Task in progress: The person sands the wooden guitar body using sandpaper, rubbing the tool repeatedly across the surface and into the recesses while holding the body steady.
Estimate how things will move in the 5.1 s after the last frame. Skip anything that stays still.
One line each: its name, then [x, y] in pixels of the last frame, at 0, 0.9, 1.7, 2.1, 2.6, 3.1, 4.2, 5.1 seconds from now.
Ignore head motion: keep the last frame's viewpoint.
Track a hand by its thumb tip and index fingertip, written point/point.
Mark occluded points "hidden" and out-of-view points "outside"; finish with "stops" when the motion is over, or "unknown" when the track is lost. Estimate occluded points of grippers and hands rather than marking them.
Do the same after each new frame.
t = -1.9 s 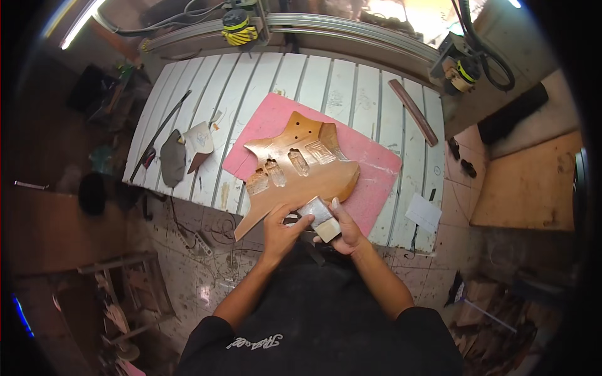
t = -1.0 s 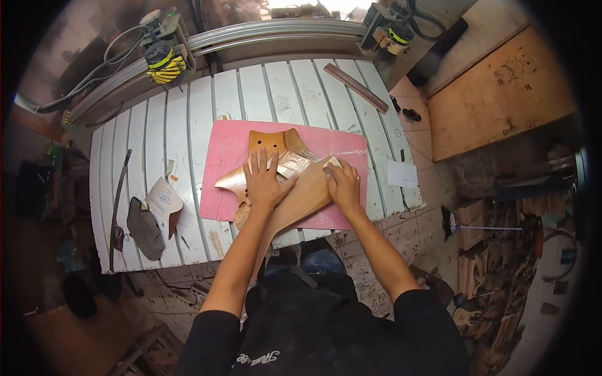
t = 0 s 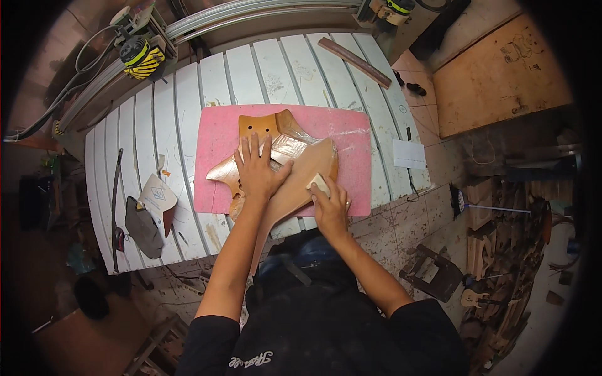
sanding block with sandpaper: [318, 186] [326, 167] [334, 144] [334, 142] [327, 158] [307, 187] [314, 191] [329, 166]
right hand: [319, 196]/[313, 185] [326, 175]/[321, 166] [328, 165]/[324, 158] [328, 162]/[324, 154] [317, 179]/[312, 171] [309, 193]/[303, 186] [317, 197]/[313, 187] [326, 172]/[324, 165]

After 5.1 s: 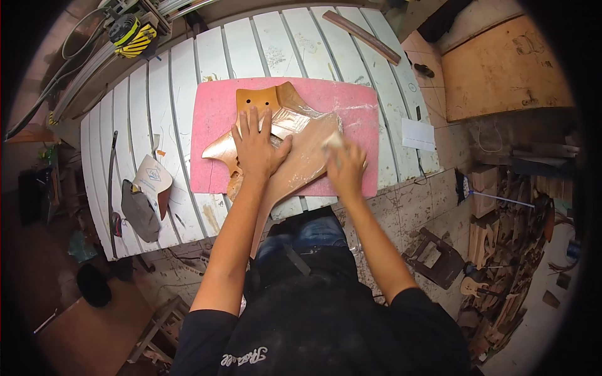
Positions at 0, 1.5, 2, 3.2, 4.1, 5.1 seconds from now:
sanding block with sandpaper: [333, 143] [331, 141] [338, 106] [322, 115] [288, 161] [327, 132]
right hand: [329, 150]/[327, 142] [330, 150]/[328, 141] [334, 125]/[331, 117] [311, 135]/[311, 127] [294, 169]/[286, 163] [317, 154]/[314, 145]

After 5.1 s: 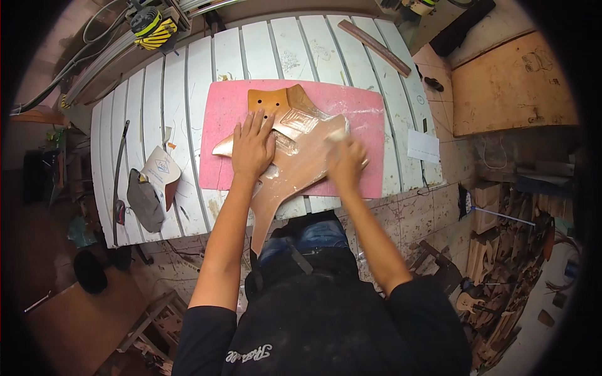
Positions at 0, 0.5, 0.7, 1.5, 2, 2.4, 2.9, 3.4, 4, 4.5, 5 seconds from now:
sanding block with sandpaper: [336, 137] [297, 177] [346, 122] [342, 110] [380, 151] [383, 147] [378, 151] stops
left hand: [272, 134]/[272, 112] [273, 134]/[272, 113] [272, 135]/[271, 114] [270, 138]/[266, 118] [288, 194]/[250, 183] [384, 155]/[369, 130] [260, 238]/[230, 243] [372, 161]/[349, 132] [284, 212]/[249, 210] [378, 146]/[362, 116] [248, 214]/[220, 218]
right hand: [324, 158]/[322, 149] [308, 178]/[307, 169] [334, 142]/[333, 136] [343, 125]/[344, 119] [376, 158]/[382, 149] [374, 154]/[380, 145] [374, 157]/[381, 148] stops

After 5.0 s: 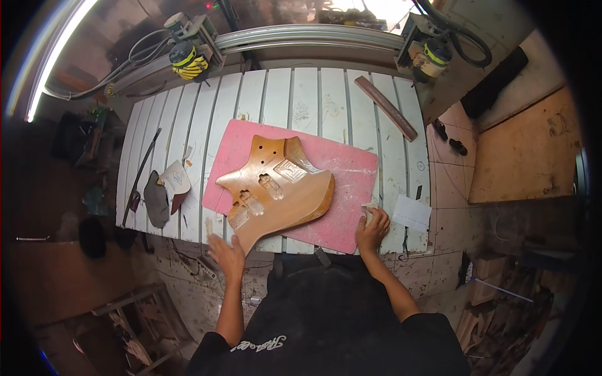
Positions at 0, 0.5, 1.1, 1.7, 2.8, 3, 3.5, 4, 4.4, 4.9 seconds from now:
wooden guitar body: [277, 186] [277, 186] [277, 186] [278, 190] [278, 185] [279, 186] [289, 190] [291, 187] stops
sanding block with sandpaper: [369, 210] [375, 208] [375, 210] [376, 208] [373, 208] [371, 209] [353, 188] [345, 154] [342, 159] [343, 181]
left hand: [239, 237]/[215, 233] [367, 216]/[362, 189] [226, 262]/[224, 260] [234, 263]/[236, 257] [240, 229]/[238, 240] [245, 231]/[241, 245] [271, 211]/[266, 215] unknown
right hand: [362, 218]/[371, 210] [365, 214]/[372, 206] [369, 216]/[377, 208] [370, 215]/[378, 206] [366, 214]/[374, 206] [365, 215]/[373, 206] [351, 201]/[355, 188] [342, 170]/[339, 160] [341, 174]/[339, 164] [343, 186]/[341, 178]

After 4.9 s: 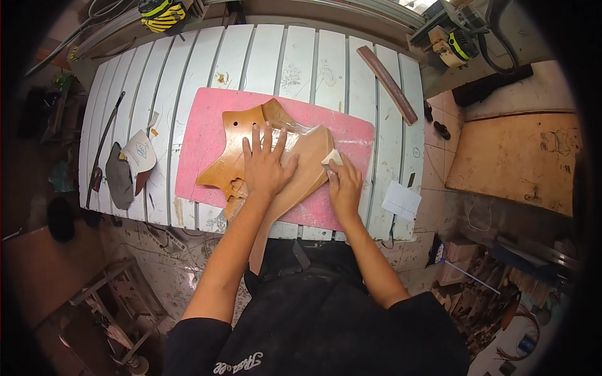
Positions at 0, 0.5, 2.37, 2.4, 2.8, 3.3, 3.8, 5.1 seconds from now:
sanding block with sandpaper: [332, 161] [335, 129] [332, 128] [330, 139] [333, 153] [335, 136] [329, 148] [329, 140]
left hand: [294, 157]/[283, 130] [296, 156]/[285, 129] [303, 152]/[293, 121] stops
right hand: [331, 166]/[329, 157] [332, 144]/[331, 133] [331, 142]/[331, 132] [330, 152]/[329, 143] [331, 157]/[331, 148] [332, 149]/[332, 140] [324, 164]/[324, 152] [322, 154]/[322, 144]

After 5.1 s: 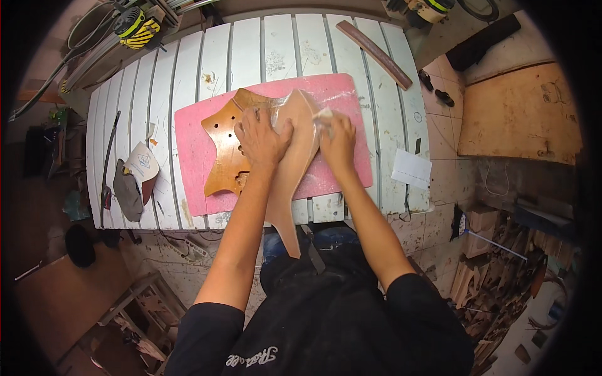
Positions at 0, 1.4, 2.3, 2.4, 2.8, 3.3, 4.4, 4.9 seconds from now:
sanding block with sandpaper: [324, 118] [325, 131] [316, 154] [321, 136] [328, 120] [317, 142] [318, 146] [327, 119]
right hand: [319, 133]/[317, 123] [317, 150]/[318, 142] [317, 157]/[315, 147] [319, 148]/[316, 139] [322, 140]/[321, 129] [318, 150]/[317, 140] [317, 154]/[316, 143] [322, 138]/[321, 128]

